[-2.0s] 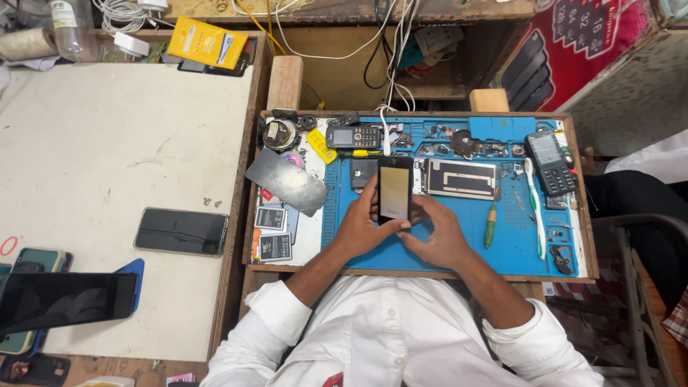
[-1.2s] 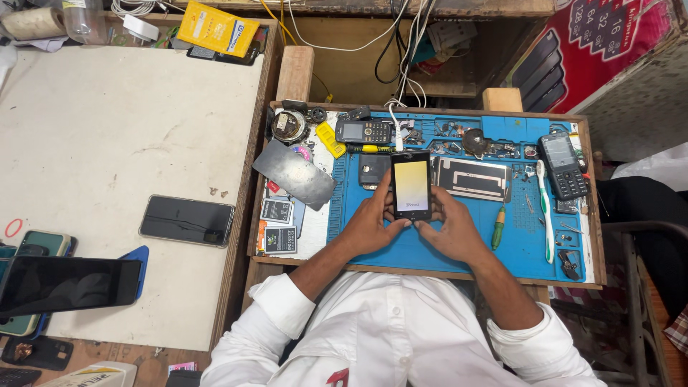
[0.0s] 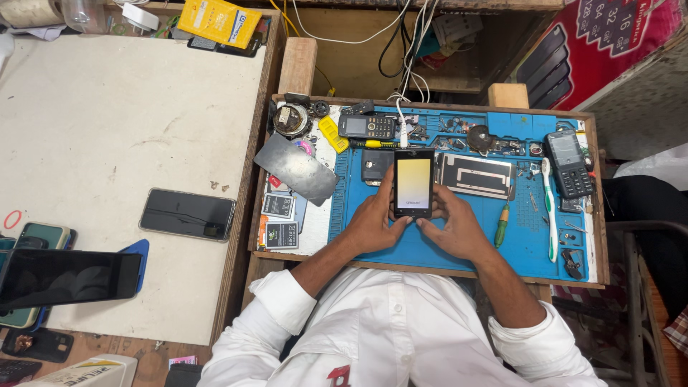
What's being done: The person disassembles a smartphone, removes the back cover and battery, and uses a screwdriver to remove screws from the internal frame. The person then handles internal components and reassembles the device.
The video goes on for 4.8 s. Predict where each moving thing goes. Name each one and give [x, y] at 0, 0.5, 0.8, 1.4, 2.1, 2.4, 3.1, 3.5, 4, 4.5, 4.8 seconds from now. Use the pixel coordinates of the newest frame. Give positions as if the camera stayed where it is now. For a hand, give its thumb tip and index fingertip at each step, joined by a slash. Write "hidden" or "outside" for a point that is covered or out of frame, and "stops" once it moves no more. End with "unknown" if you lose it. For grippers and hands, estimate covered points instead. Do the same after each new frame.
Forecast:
black smartphone with lit yellow screen: [414, 184] [414, 184] [414, 184] [413, 183] [413, 185] [414, 184] [409, 186] [392, 189] stops
right hand: [419, 222]/[419, 188] [420, 222]/[419, 186] [420, 222]/[418, 187] [420, 221]/[419, 185] [418, 223]/[417, 187] [416, 222]/[416, 185] [413, 228]/[417, 192] [405, 232]/[400, 204] [409, 234]/[400, 211] stops

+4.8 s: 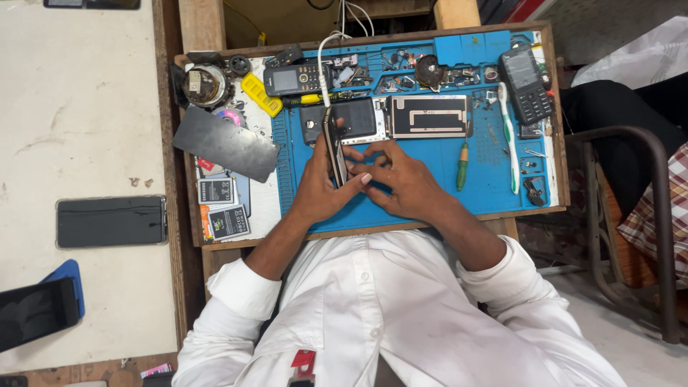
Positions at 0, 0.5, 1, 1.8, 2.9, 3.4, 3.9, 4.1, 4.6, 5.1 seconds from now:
round dark speaker magnet: [429, 71] [429, 71] [429, 71] [429, 71] [429, 71] [429, 71] [429, 71] [429, 71] [425, 66] [403, 72]
right hand: [367, 188]/[355, 168] [492, 140]/[501, 128] [493, 136]/[497, 135] [495, 128]/[493, 123] [469, 252]/[490, 252] unknown

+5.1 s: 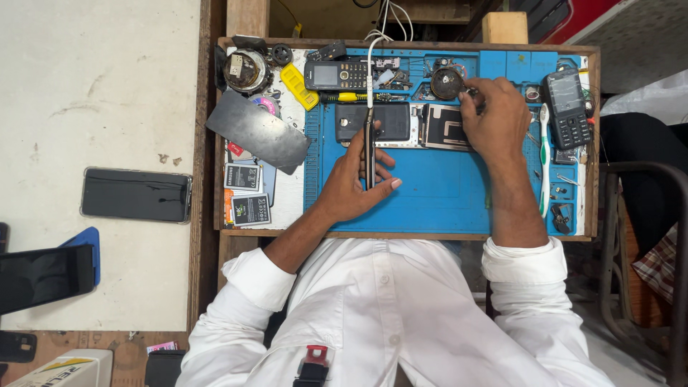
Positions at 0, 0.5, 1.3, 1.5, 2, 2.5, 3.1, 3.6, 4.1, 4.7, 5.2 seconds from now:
gold smartphone display panel: [448, 127] [448, 127] [448, 127] [448, 127] [448, 127] [469, 130] stops
right hand: [462, 97]/[469, 85] [455, 94]/[458, 90] [473, 102]/[463, 95] [493, 96]/[483, 88] [501, 109]/[505, 93] [483, 161]/[506, 118] [489, 154]/[502, 121] [448, 158]/[452, 133] [421, 154]/[424, 136] stops

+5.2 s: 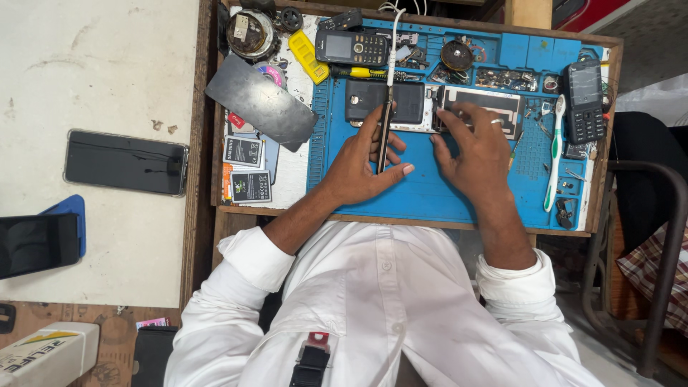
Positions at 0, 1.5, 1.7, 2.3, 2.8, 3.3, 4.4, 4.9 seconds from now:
black smartphone with lit yellow screen: [385, 130] [355, 121] [354, 120] [360, 127] [371, 125] [375, 123] [373, 119] [370, 117]
black phone back cover: [392, 101] [406, 115] [441, 112] [530, 71] [525, 66] [529, 68] [518, 72] [518, 72]
gold smartphone display panel: [483, 111] [483, 111] [483, 111] [483, 111] [483, 111] [483, 111] [473, 126] [476, 129]
left hand: [408, 171]/[390, 101] [388, 148]/[359, 88] [387, 145]/[359, 89] [387, 156]/[371, 103] [395, 153]/[381, 103] [390, 155]/[379, 102] [390, 155]/[374, 99] [388, 151]/[370, 96]
right hand: [435, 139]/[440, 115] [431, 140]/[436, 137] [465, 134]/[473, 131] [545, 104]/[558, 98] [532, 107]/[539, 93] [539, 113]/[542, 97] [469, 154]/[475, 105] [476, 159]/[493, 104]

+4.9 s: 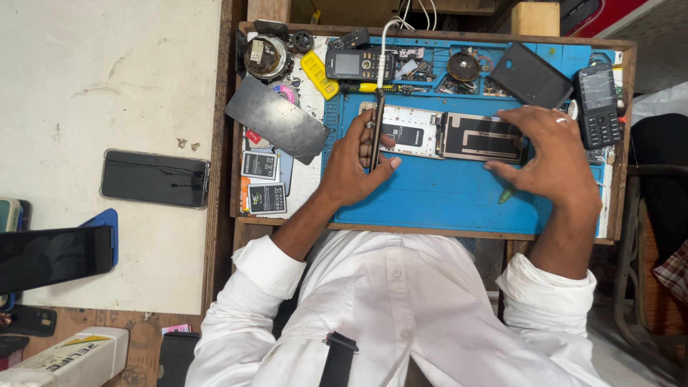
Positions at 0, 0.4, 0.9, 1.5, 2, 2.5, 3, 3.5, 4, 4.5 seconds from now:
black smartphone with lit yellow screen: [377, 130] [366, 120] [360, 113] [351, 109] [316, 91] [324, 104] [325, 96] [337, 105] [356, 104] [340, 98]
gold smartphone display panel: [485, 139] [485, 138] [485, 141] [482, 129] [388, 119] [393, 131] [396, 129] [409, 132] stops
left hand: [396, 163]/[377, 110] [385, 151]/[353, 94] [379, 144]/[338, 85] [376, 137]/[335, 85] [349, 115]/[310, 79] [356, 126]/[320, 86] [357, 120]/[317, 80] [363, 130]/[322, 85] [374, 133]/[338, 84] [355, 130]/[317, 75]
right hand: [486, 169]/[501, 114] [497, 170]/[517, 114] [499, 172]/[511, 124] [480, 158]/[517, 94] [380, 142]/[370, 96] [381, 157]/[382, 113] [389, 150]/[389, 113] [498, 136]/[498, 123] [568, 144]/[567, 129] [584, 143]/[584, 127]

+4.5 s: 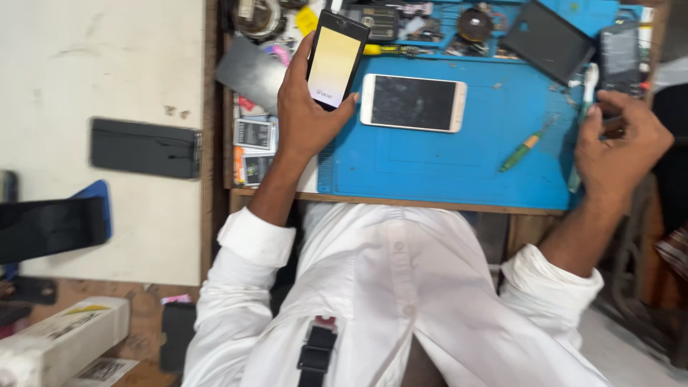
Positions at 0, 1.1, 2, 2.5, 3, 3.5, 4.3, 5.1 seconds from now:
black phone back cover: [549, 42] [549, 42] [553, 35] [553, 28] stops
gold smartphone display panel: [413, 103] [413, 103] [419, 108] [424, 124] [423, 128] [433, 141] [429, 147] [418, 129]
left hand: [352, 98]/[309, 34] [349, 90]/[302, 37] [403, 140]/[409, 79] [405, 163]/[405, 98] [428, 182]/[406, 109] [424, 186]/[431, 146] [431, 180]/[448, 119] [424, 163]/[438, 87]
right hand: [599, 118]/[601, 99] [606, 115]/[608, 101] [566, 70]/[573, 68] [606, 117]/[607, 106] [477, 179]/[504, 136] [440, 191]/[453, 134] [453, 187]/[479, 131] [629, 171]/[628, 157]

